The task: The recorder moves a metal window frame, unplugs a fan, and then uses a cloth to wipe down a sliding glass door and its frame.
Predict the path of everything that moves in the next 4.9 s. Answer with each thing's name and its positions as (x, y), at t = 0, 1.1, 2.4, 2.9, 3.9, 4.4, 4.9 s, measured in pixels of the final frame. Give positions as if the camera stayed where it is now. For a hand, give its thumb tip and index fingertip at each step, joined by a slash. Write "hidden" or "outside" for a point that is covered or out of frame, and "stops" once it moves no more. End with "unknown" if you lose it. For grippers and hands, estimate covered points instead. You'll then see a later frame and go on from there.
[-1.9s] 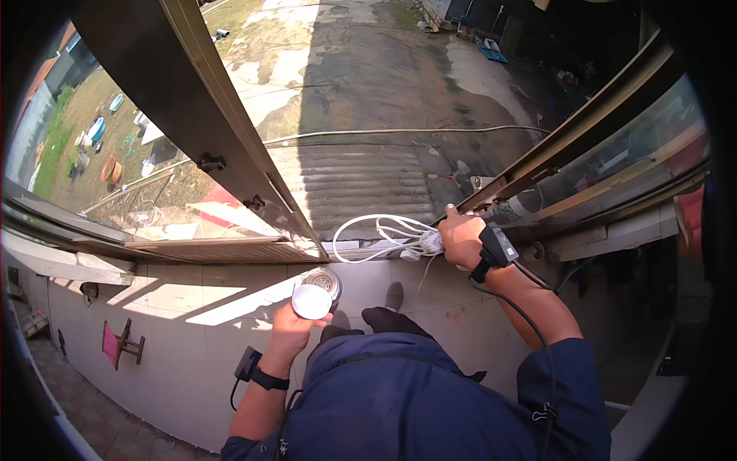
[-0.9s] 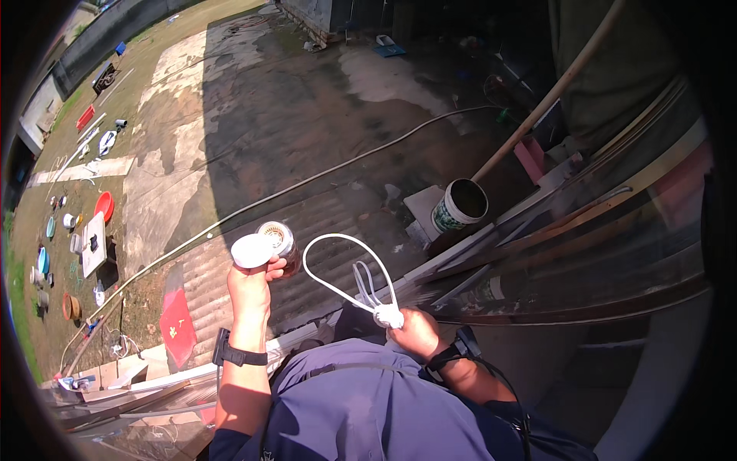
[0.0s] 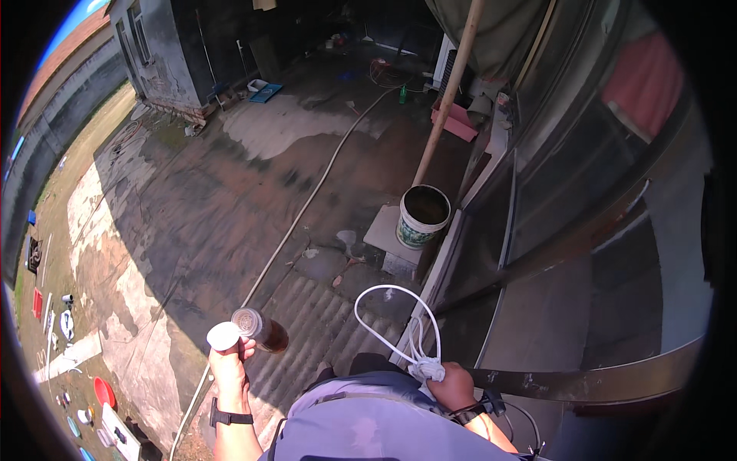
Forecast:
small white cup: (223, 337) (263, 229) (317, 231) (314, 232) (329, 252) (341, 263) (330, 266)
glass tea bottle: (260, 331) (290, 236) (331, 267) (330, 263) (340, 288) (350, 299) (340, 302)
white power cord bundled with a cloth: (415, 346) (405, 307) (489, 349) (506, 356) (455, 457) (462, 459) outside
metal-framed sliding glass door: (576, 323) (543, 340) (544, 329) (541, 326) (503, 412) (500, 415) (470, 420)
left hand: (232, 333)/(236, 333) (269, 233)/(272, 233) (320, 239)/(322, 239) (318, 239)/(320, 238) (332, 261)/(333, 263) (342, 273)/(344, 273) (331, 277)/(334, 277)
right hand: (429, 379)/(436, 372) (403, 332)/(412, 331) (498, 393)/(513, 384) (512, 393)/(523, 388) outside outside outside

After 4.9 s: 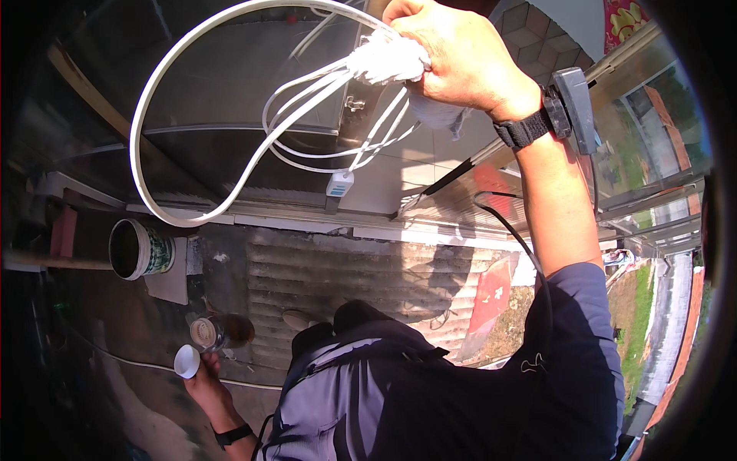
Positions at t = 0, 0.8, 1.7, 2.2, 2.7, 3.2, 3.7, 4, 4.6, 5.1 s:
small white cup: (187, 362) (198, 342) (199, 329) (200, 321) (215, 335) (234, 369) (261, 438) outside outside outside
glass tea bottle: (220, 332) (234, 316) (236, 308) (239, 295) (244, 305) (262, 343) (288, 422) (312, 448) outside outside
white power cord bundled with a cloth: (340, 83) (473, 112) (509, 119) (507, 180) (424, 289) (386, 356) (389, 425) (392, 451) outside outside
metal-framed sliding glass door: (242, 98) (315, 104) (346, 96) (188, 177) stops
left hand: (196, 356)/(197, 351) (208, 338)/(209, 332) (210, 325)/(213, 323) (212, 319)/(213, 315) (227, 332)/(226, 329) (244, 368)/(243, 363) (269, 435)/(267, 430) outside/(286, 460) outside outside
right hand: (414, 69)/(387, 33) (530, 112)/(518, 90) (553, 123)/(548, 104) (547, 198)/(546, 173) (463, 302)/(462, 285) (410, 371)/(413, 359) (408, 430)/(409, 422) (412, 450)/(411, 443) outside outside

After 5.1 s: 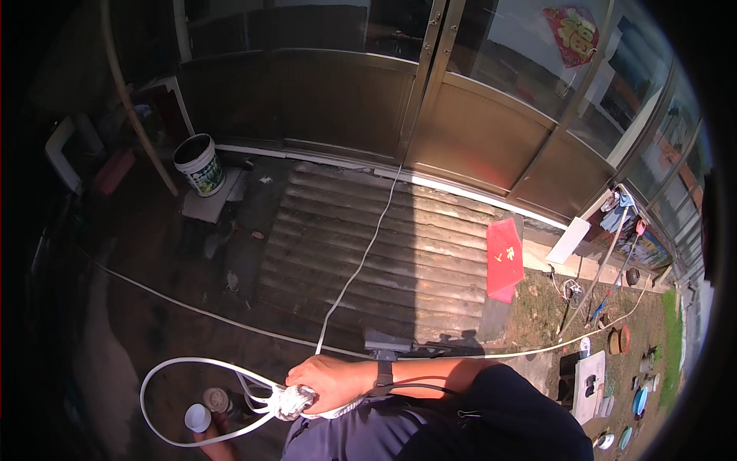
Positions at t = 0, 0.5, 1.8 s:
small white cup: (198, 418) outside (128, 425)
glass tea bottle: (228, 402) (217, 439) (128, 402)
white power cord bundled with a cloth: (271, 400) (196, 395) (138, 238)
left hand: (206, 413)/(204, 408) (213, 457)/(210, 452) (130, 422)/(132, 420)
right hand: (308, 407)/(301, 395) (216, 402)/(205, 392) (133, 228)/(135, 224)

